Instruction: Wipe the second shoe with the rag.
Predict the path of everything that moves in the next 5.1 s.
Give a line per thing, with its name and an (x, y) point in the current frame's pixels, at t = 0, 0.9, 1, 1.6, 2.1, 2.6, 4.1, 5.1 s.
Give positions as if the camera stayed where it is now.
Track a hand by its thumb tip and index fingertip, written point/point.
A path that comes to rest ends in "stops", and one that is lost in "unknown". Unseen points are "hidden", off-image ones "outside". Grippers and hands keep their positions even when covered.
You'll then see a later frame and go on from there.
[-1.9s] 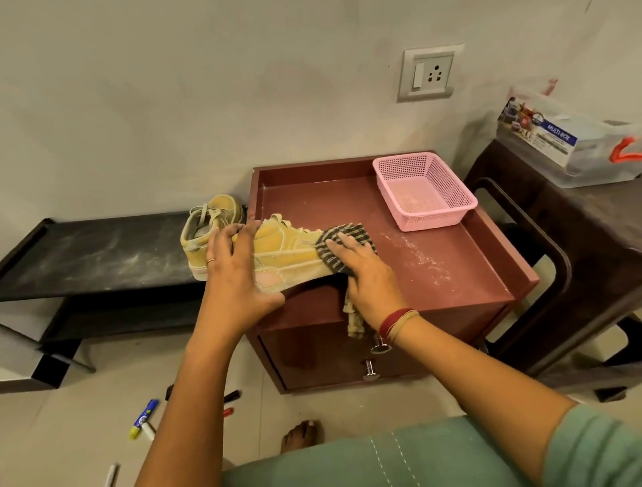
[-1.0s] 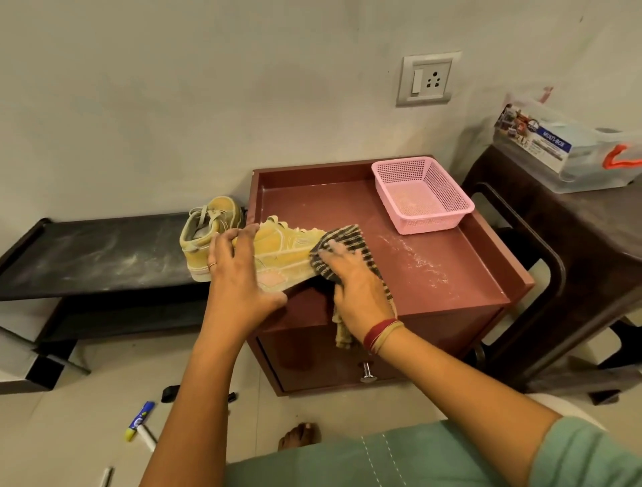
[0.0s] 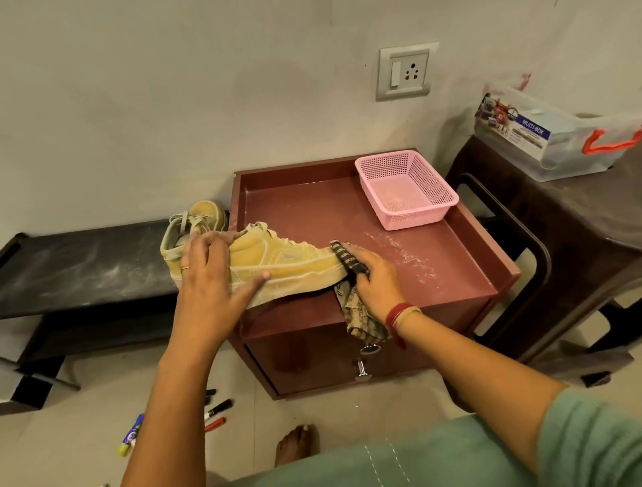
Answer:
yellow sneaker: (273, 265) (282, 275) (284, 275) (282, 280) (283, 288) (279, 287) (276, 278) (272, 279)
striped rag: (354, 289) (345, 271) (347, 279) (347, 273) (348, 279) (349, 281) (347, 284) (340, 277)
left hand: (270, 272)/(235, 236) (270, 266)/(265, 282) (257, 258)/(266, 267) (253, 262)/(250, 246) (244, 278)/(246, 255) (251, 282)/(212, 280) (247, 268)/(215, 273) (243, 279)/(213, 268)
right hand: (365, 276)/(344, 243) (345, 278)/(311, 251) (360, 270)/(332, 241) (361, 280)/(329, 253) (364, 283)/(331, 255) (368, 282)/(333, 255) (364, 281)/(339, 246) (354, 279)/(328, 246)

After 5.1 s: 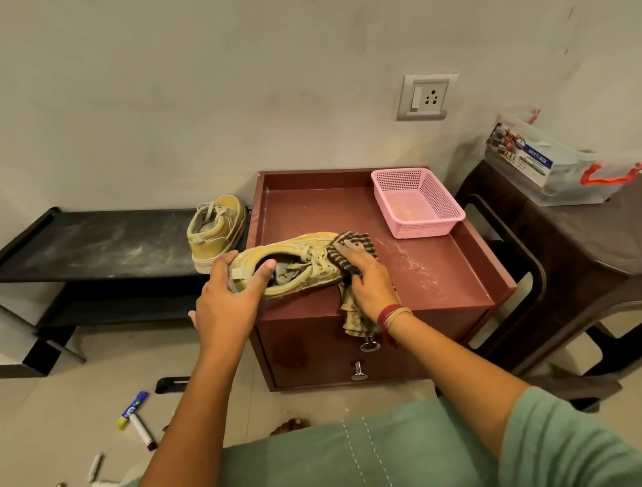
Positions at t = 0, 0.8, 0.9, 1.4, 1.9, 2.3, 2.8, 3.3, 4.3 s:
yellow sneaker: (293, 264) (285, 236) (301, 228) (340, 223) (323, 226) (315, 234) (298, 242) (285, 242) (276, 254)
striped rag: (350, 273) (376, 233) (391, 226) (387, 255) (369, 257) (357, 257) (338, 262) (322, 261) (319, 283)
left hand: (270, 259)/(241, 249) (300, 224)/(237, 201) (326, 224)/(269, 189) (372, 243)/(333, 181) (349, 248)/(312, 190) (340, 259)/(298, 201) (319, 267)/(278, 212) (307, 272)/(269, 221) (282, 269)/(241, 228)
right hand: (363, 276)/(342, 244) (393, 213)/(387, 186) (407, 203)/(399, 178) (382, 226)/(357, 197) (358, 233)/(339, 214) (346, 229)/(331, 212) (323, 240)/(306, 222) (311, 257)/(291, 235) (308, 265)/(301, 237)

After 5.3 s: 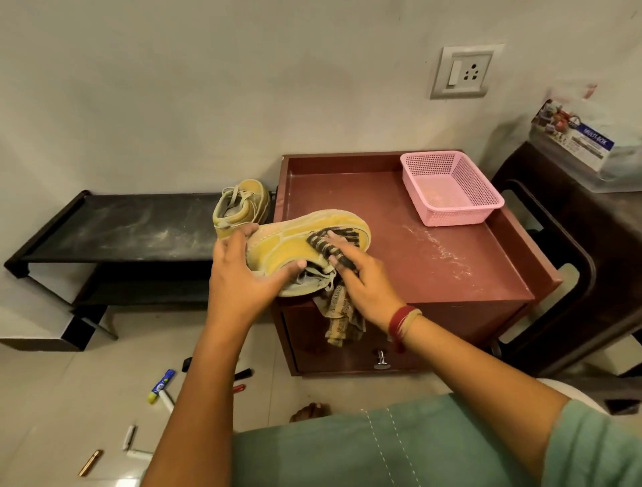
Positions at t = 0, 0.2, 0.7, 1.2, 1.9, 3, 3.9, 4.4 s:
yellow sneaker: (301, 248) (300, 249) (302, 249) (303, 253) (306, 250) (314, 246) (315, 246) (308, 249)
striped rag: (338, 273) (343, 273) (345, 279) (338, 265) (330, 260) (352, 267) (376, 277) (349, 251)
left hand: (302, 262)/(257, 220) (301, 260)/(257, 220) (301, 261)/(257, 220) (311, 270)/(268, 219) (311, 269)/(272, 221) (313, 257)/(288, 219) (310, 254)/(288, 219) (313, 262)/(273, 216)
right hand: (334, 263)/(323, 234) (342, 266)/(325, 233) (343, 267)/(328, 240) (326, 246)/(315, 223) (316, 259)/(300, 234) (340, 257)/(324, 232) (376, 238)/(363, 220) (338, 226)/(331, 211)

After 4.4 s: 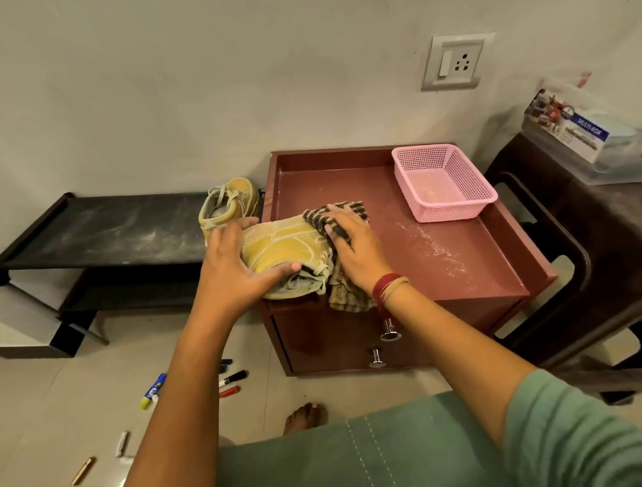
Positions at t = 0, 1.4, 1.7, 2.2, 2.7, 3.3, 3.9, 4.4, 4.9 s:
yellow sneaker: (294, 251) (297, 248) (300, 247) (298, 246) (299, 246) (296, 247) (301, 243) (307, 245) (298, 245)
striped rag: (338, 251) (345, 257) (360, 259) (344, 248) (342, 252) (333, 247) (373, 269) (302, 258) (362, 269)
left hand: (299, 265)/(258, 216) (300, 257)/(258, 216) (301, 257)/(259, 216) (300, 251)/(259, 216) (294, 261)/(260, 217) (295, 257)/(257, 217) (289, 246)/(257, 215) (288, 280)/(263, 217) (283, 253)/(256, 213)
right hand: (327, 226)/(319, 210) (351, 260)/(328, 224) (367, 260)/(341, 226) (348, 227)/(337, 197) (327, 245)/(326, 218) (329, 264)/(322, 230) (376, 232)/(375, 227) (263, 256)/(251, 236) (357, 238)/(359, 229)

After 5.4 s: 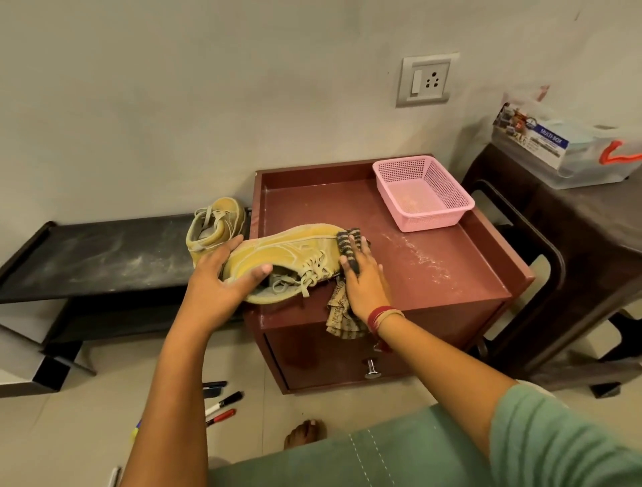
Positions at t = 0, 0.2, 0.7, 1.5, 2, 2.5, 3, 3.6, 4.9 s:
yellow sneaker: (287, 260) (288, 260) (288, 260) (286, 265) (287, 239) (321, 236) (327, 235) (332, 239) (319, 233)
striped rag: (345, 279) (347, 265) (362, 274) (379, 271) (393, 236) (341, 217) (353, 222) (357, 227) (360, 225)
left hand: (268, 266)/(241, 233) (265, 259)/(241, 231) (264, 257)/(239, 231) (278, 285)/(221, 242) (301, 248)/(233, 189) (365, 243)/(286, 146) (368, 260)/(295, 158) (382, 264)/(315, 173) (365, 263)/(292, 180)
right hand: (342, 257)/(350, 236) (345, 240)/(352, 217) (355, 248)/(362, 226) (384, 236)/(375, 239) (402, 192)/(390, 192) (331, 233)/(309, 192) (338, 209)/(328, 179) (349, 214)/(337, 185) (342, 202)/(331, 182)

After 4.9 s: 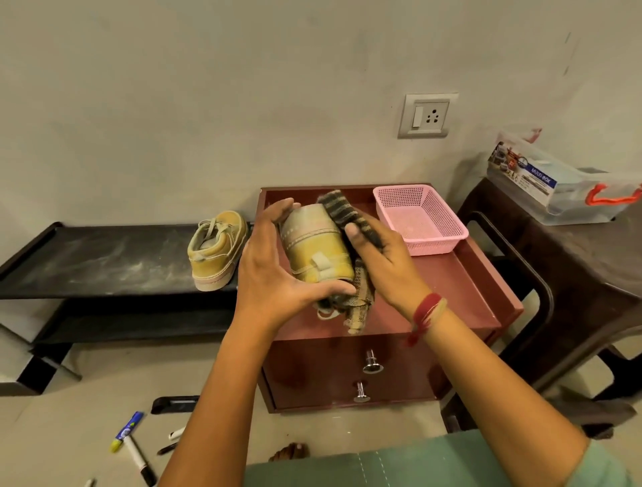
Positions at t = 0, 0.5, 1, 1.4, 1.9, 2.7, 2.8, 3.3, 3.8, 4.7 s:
yellow sneaker: (316, 251) (304, 253) (310, 253) (311, 256) (260, 274) (267, 282) (272, 282) (274, 285) (276, 283) (270, 292)
striped rag: (355, 246) (338, 250) (346, 246) (356, 258) (290, 273) (305, 283) (310, 284) (289, 282) (297, 280) (300, 277)
left hand: (357, 282)/(294, 200) (343, 279)/(283, 204) (348, 282)/(290, 205) (345, 287)/(289, 210) (285, 299)/(231, 241) (266, 313)/(237, 245) (273, 313)/(243, 245) (289, 309)/(243, 256) (293, 304)/(246, 255) (291, 319)/(245, 253)
right hand: (339, 224)/(330, 204) (316, 231)/(310, 201) (327, 222)/(320, 193) (356, 212)/(340, 213) (269, 266)/(263, 233) (294, 246)/(297, 228) (299, 247)/(308, 230) (270, 277)/(261, 253) (276, 274)/(270, 250) (282, 273)/(275, 252)

